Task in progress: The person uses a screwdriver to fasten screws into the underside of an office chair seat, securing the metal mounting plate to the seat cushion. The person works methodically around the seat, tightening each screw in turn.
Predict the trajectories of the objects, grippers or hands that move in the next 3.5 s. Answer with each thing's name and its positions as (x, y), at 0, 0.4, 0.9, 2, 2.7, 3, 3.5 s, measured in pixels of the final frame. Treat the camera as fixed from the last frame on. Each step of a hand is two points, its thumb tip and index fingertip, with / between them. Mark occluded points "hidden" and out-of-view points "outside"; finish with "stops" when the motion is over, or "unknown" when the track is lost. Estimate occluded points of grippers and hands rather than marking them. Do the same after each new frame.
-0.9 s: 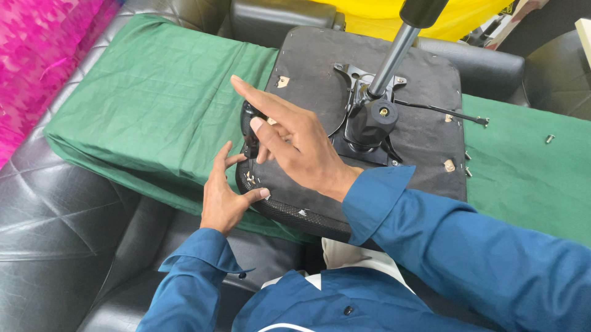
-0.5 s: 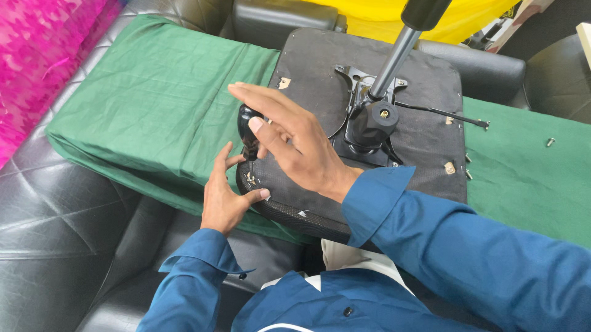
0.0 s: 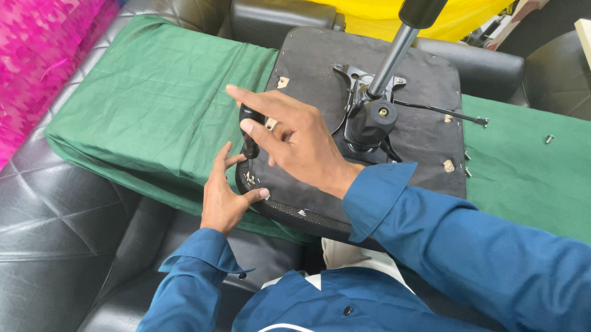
black-handled screwdriver: (250, 138) (252, 139) (252, 140) (252, 143) (249, 145) (254, 144) (459, 115)
right hand: (247, 129)/(234, 97) (255, 128)/(238, 92) (249, 131)/(235, 98) (248, 131)/(233, 94) (242, 131)/(225, 102) (242, 135)/(240, 112) (527, 118)/(519, 117)

